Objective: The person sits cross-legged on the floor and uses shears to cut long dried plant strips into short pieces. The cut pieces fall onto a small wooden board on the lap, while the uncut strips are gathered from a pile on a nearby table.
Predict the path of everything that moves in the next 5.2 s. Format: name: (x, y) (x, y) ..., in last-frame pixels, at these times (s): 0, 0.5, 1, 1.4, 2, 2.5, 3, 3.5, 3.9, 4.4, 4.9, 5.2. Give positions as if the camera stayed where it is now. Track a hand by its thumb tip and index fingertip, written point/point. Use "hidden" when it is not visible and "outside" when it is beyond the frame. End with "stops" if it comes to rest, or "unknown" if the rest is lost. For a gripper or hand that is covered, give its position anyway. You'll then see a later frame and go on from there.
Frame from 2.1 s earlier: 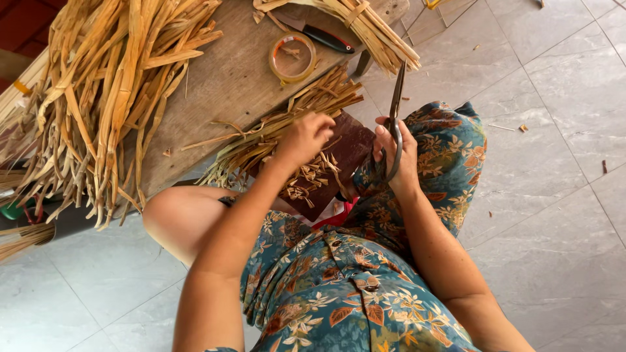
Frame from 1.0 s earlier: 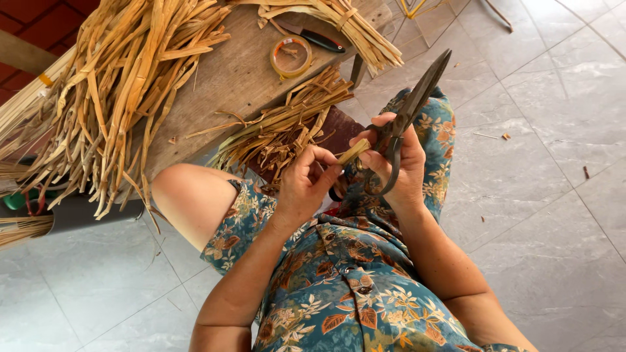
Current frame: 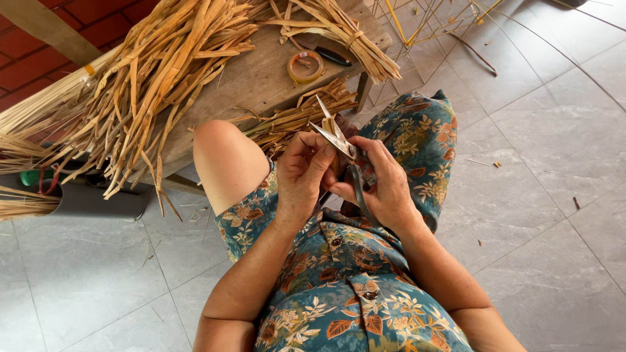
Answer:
large dark metal shears: (348, 153) (359, 156) (384, 137) (503, 131) (416, 106) (385, 139) (404, 135) (366, 149) (338, 157) (307, 152) (331, 81) (369, 78)
long tan dried plant strip: (333, 147) (343, 148) (362, 139) (378, 152) (289, 199) (315, 160) (331, 164) (267, 128) (191, 161) (265, 168) (260, 128) (200, 88)
left hand: (330, 148)/(326, 148) (343, 146)/(338, 148) (339, 161)/(341, 159) (302, 139)/(320, 134) (251, 135)/(252, 122) (326, 159)/(330, 146) (335, 171)/(337, 158) (305, 145)/(314, 131) (139, 155)/(150, 135) (293, 149)/(286, 143) (236, 82)/(231, 81) (150, 88)/(152, 82)
right hand: (328, 189)/(353, 139) (341, 183)/(358, 150) (360, 156)/(369, 139) (467, 139)/(469, 123) (399, 132)/(427, 105) (372, 169)/(383, 132) (385, 155)/(393, 134) (347, 185)/(353, 152) (331, 177)/(337, 154) (317, 169)/(318, 144) (328, 102)/(335, 82) (353, 85)/(355, 84)

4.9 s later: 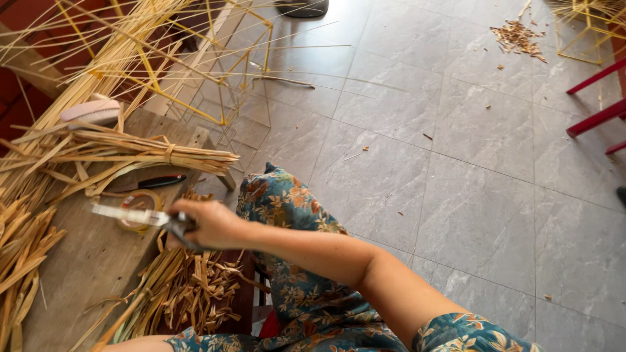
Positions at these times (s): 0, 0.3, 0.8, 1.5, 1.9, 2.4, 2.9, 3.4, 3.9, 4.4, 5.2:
large dark metal shears: (164, 220) (200, 191) (199, 182) (218, 168) (221, 165) (202, 183) (190, 207) (183, 233) (179, 245) (203, 243) (273, 138)
long tan dried plant strip: (119, 323) outside hidden hidden hidden hidden hidden hidden hidden hidden hidden
thin brown dried plant strip: hidden hidden hidden hidden (195, 230) (192, 237) (189, 249) (173, 265) (177, 261) (197, 256) (246, 204)
left hand: (41, 312)/(39, 307) outside outside (195, 235)/(188, 233) (195, 240)/(195, 237) (205, 246)/(184, 241) (184, 244)/(185, 236) (137, 251)/(146, 249) (147, 251)/(155, 252) (181, 243)/(179, 243) (187, 243)/(213, 231)
right hand: (177, 240)/(169, 216) (188, 209)/(191, 204) (187, 199)/(188, 193) (206, 183)/(209, 177) (204, 189)/(207, 170) (188, 221)/(187, 195) (185, 238)/(179, 210) (180, 266)/(179, 230) (180, 276)/(182, 236) (194, 267)/(198, 246) (261, 147)/(260, 134)

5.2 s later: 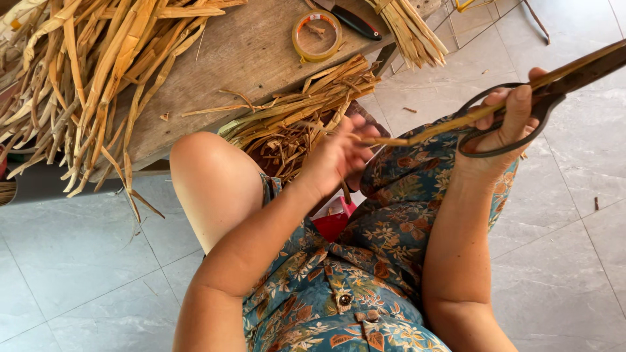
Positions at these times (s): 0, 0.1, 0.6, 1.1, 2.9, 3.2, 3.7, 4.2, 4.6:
large dark metal shears: (548, 92) (552, 91) (371, 106) (364, 116) (432, 86) (435, 88) (430, 87) (428, 86) (440, 83)
thin brown dried plant strip: (430, 132) (410, 143) (297, 121) (310, 113) hidden hidden hidden hidden hidden
wide golden dried plant strip: hidden hidden hidden hidden hidden hidden hidden (319, 119) (344, 126)
left hand: (346, 118)/(369, 125) (311, 101)/(328, 95) (303, 98)/(308, 93) (321, 111)/(319, 100) outside (294, 95)/(292, 92) (303, 113)/(306, 107) (313, 122)/(314, 120) (322, 130)/(331, 130)
right hand: (523, 90)/(533, 72) (528, 88)/(539, 71) (351, 133)/(371, 104) (346, 137)/(360, 117) (419, 86)/(412, 85) (423, 88)/(414, 86) (416, 87)/(408, 86) (411, 89)/(407, 87) (401, 100)/(418, 77)

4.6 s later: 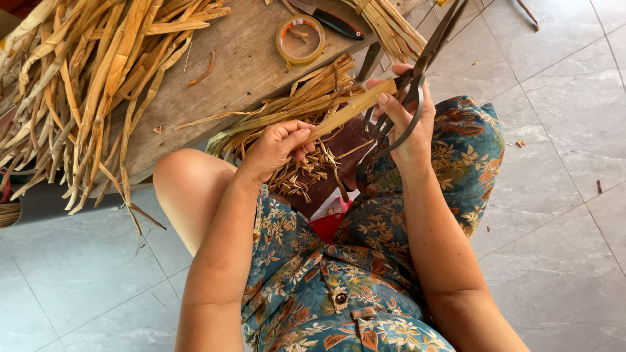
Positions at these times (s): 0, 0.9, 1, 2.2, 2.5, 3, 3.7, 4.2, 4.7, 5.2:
large dark metal shears: (417, 74) (368, 92) (364, 94) (327, 116) (330, 120) (331, 117) (475, 76) (459, 73) (343, 102) (341, 120)
wide golden dried plant strip: (328, 125) (333, 117) (325, 118) (310, 110) (312, 110) (315, 109) (366, 120) (309, 126) (252, 126) (279, 131)
left hand: (308, 131)/(317, 130) (337, 118)/(340, 111) (327, 110)/(330, 104) (300, 96)/(300, 97) (303, 93)/(303, 96) (310, 97)/(308, 99) (349, 137)/(360, 144) (234, 86)/(246, 76) (255, 88)/(270, 93) (301, 113)/(293, 114)
right hand: (380, 95)/(396, 70) (342, 114)/(358, 77) (338, 119)/(356, 80) (306, 145)/(333, 107) (309, 143)/(332, 118) (313, 137)/(329, 119) (456, 77)/(456, 60) (431, 79)/(444, 65) (327, 136)/(346, 100) (326, 143)/(336, 117)

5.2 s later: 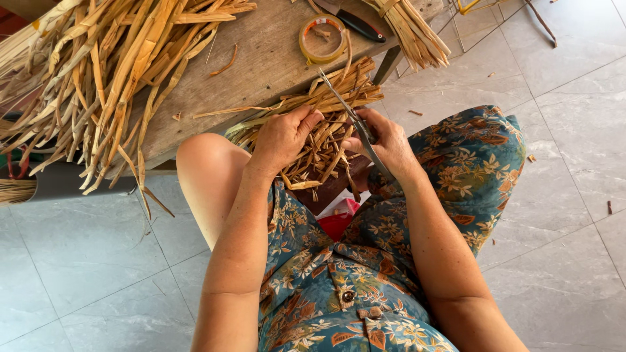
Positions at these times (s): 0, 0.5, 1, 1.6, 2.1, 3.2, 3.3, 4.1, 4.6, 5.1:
large dark metal shears: (358, 125) (398, 100) (429, 88) (442, 84) (439, 88) (446, 88) (446, 87) (393, 105) (355, 111) (362, 116)
wide golden dried plant strip: (298, 132) (265, 162) (252, 163) (15, 110) hidden hidden hidden hidden hidden hidden
long greenish-tan dried plant strip: hidden hidden hidden hidden hidden (354, 123) (355, 127) (336, 109) (342, 118) (340, 131)
left hand: (321, 116)/(312, 116) (267, 93)/(235, 67) (337, 160)/(330, 146) (7, 78)/(2, 73) unknown
right hand: (342, 146)/(353, 122) (380, 107)/(381, 107) (424, 88)/(409, 88) (439, 87)/(418, 87) (433, 88)/(416, 88) (406, 101)/(424, 80) (403, 103)/(423, 81) (366, 117)/(379, 93) (333, 135)/(352, 107) (343, 128)/(350, 117)

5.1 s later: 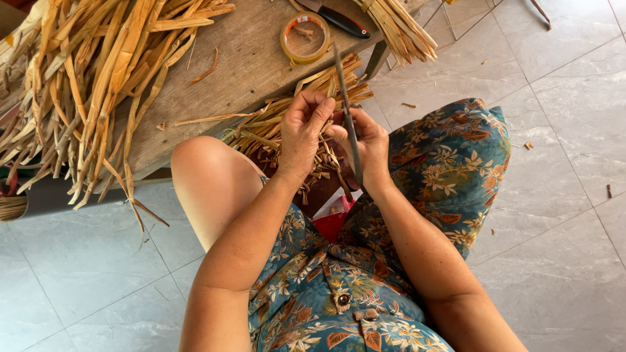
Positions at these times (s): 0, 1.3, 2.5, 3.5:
large dark metal shears: (347, 115) (516, 78) (368, 107) (354, 111)
long greenish-tan dried plant strip: (326, 132) (371, 117) (273, 170) (279, 174)
left hand: (329, 102)/(328, 105) (296, 92)/(315, 91) (275, 117)/(271, 91) (300, 135)/(317, 134)
right hand: (328, 129)/(335, 117) (487, 98)/(486, 84) (348, 127)/(367, 98) (342, 128)/(346, 111)

